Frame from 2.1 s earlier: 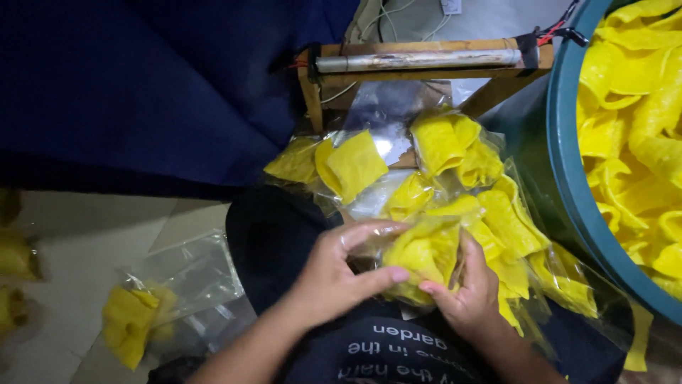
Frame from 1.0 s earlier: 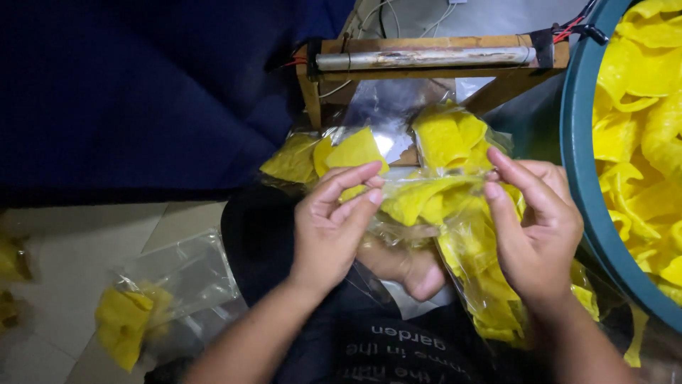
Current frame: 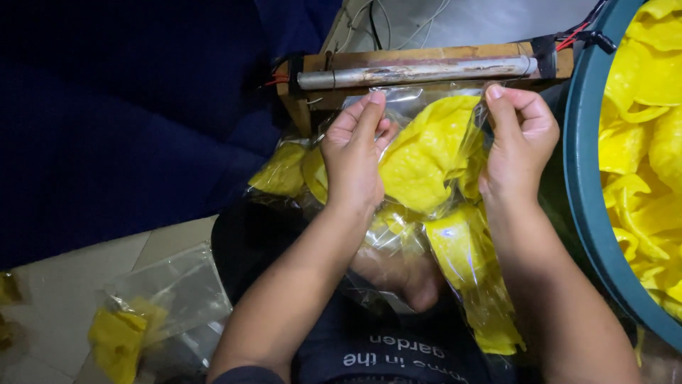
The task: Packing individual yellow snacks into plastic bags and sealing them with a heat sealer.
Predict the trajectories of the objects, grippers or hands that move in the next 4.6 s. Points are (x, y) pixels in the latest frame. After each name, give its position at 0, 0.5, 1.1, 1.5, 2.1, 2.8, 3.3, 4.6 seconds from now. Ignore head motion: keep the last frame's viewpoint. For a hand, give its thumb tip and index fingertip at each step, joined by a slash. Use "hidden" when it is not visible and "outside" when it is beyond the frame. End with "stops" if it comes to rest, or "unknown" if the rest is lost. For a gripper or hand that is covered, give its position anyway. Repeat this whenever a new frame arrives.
left hand: (380, 99)/(377, 97) (379, 97)/(376, 95) (380, 99)/(378, 95) (381, 96)/(378, 95) (382, 100)/(380, 98) (380, 94)/(380, 95) (380, 95)/(380, 96) (392, 94)/(392, 95)

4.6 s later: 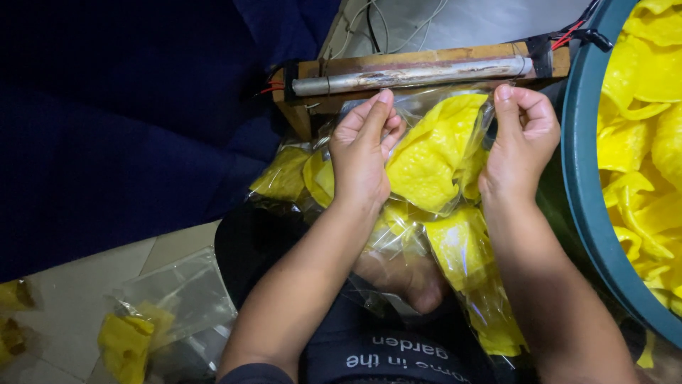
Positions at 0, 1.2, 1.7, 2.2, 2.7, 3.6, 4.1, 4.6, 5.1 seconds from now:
clear plastic bag filled with yellow crackers: (437, 148) (435, 223) (473, 300) (463, 336) (459, 324) (434, 322) (437, 308) (434, 305) (439, 301)
left hand: (388, 96)/(389, 97) (429, 251)/(426, 244) (385, 298)/(396, 254) (421, 338)/(421, 299) (436, 343)/(437, 322) (446, 306)/(446, 254) (485, 101)/(444, 8) (491, 114)/(449, 11) (500, 166)/(484, 54)
right hand: (503, 86)/(506, 88) (479, 262)/(459, 234) (452, 326)/(493, 254) (454, 348)/(479, 284) (453, 342)/(476, 282) (455, 315)/(461, 309) (466, 321)/(475, 293) (462, 316)/(472, 290) (472, 309)/(485, 284)

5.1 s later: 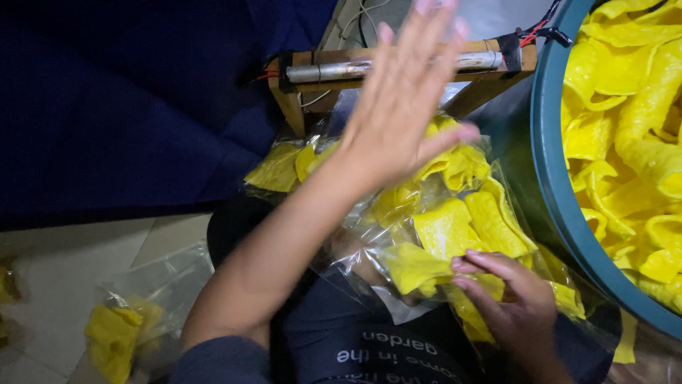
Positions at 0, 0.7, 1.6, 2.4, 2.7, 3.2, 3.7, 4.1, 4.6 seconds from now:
clear plastic bag filled with yellow crackers: (426, 272) (405, 266) (400, 206) (398, 139) stops
left hand: (476, 132)/(459, 32) (390, 227)/(391, 221) (344, 195)/(358, 185) (345, 100)/(347, 103) (345, 85)/(344, 93) (346, 84)/(347, 89) stops
right hand: (456, 278)/(469, 254) (467, 225)/(473, 228) (470, 187)/(456, 175) (453, 85)/(455, 87) (447, 79)/(451, 85) stops

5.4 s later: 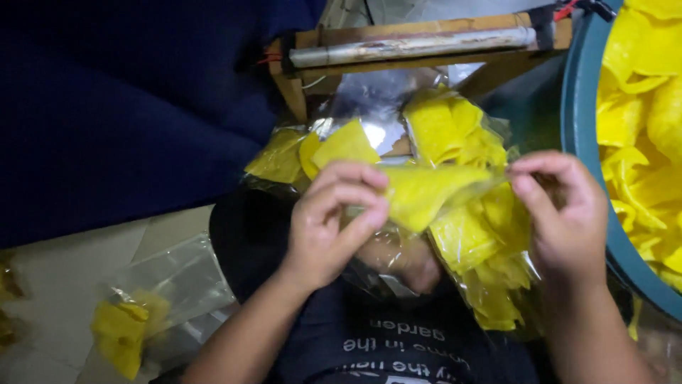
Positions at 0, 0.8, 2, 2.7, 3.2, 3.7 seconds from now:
clear plastic bag filled with yellow crackers: (435, 194) (505, 227) (526, 239) stops
clear plastic bag: hidden hidden (481, 334) (478, 304) (458, 299) (468, 295)
flat yellow cracker: hidden hidden hidden hidden outside (498, 271)
left hand: (384, 208)/(381, 207) (383, 318)/(398, 284) outside/(511, 311) (460, 292)/(466, 243) (437, 271)/(452, 283) (464, 216)/(478, 199)
right hand: (520, 174)/(522, 170) (542, 295)/(511, 259) (527, 327)/(522, 318) outside/(676, 146) outside (557, 369)/(539, 334)

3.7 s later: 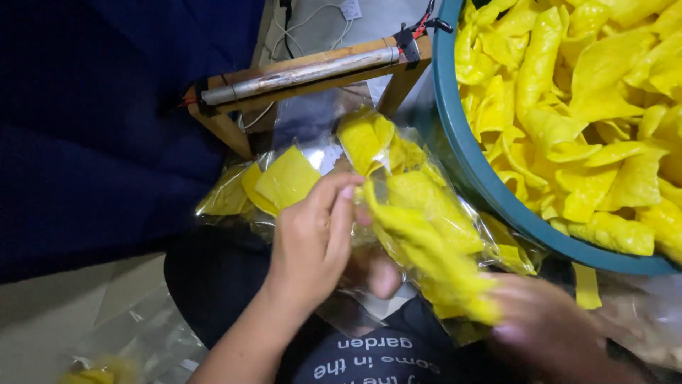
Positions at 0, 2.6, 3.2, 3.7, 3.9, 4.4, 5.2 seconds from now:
clear plastic bag: (368, 261) (364, 259) (380, 239) (404, 260) (408, 264) (411, 290) (431, 307)
flat yellow cracker: (432, 254) (360, 253) (368, 239) (383, 259) (387, 262) (374, 289) (421, 314)
curled yellow cracker: hidden hidden (506, 27) (500, 167) (533, 159) (419, 273) (420, 289)
long rolled yellow cracker: (536, 85) (542, 97) (532, 111) stops
left hand: (348, 194)/(362, 180) (358, 281)/(354, 247) (362, 271)/(362, 242) (369, 286)/(363, 241) (375, 290)/(369, 244) (384, 306)/(381, 258) (406, 329)/(401, 268)
right hand: (495, 331)/(475, 303) (585, 18)/outside (539, 32)/(537, 14) (535, 202)/(546, 185) (581, 190)/(595, 153) (465, 324)/(449, 271) (555, 158)/(552, 147)

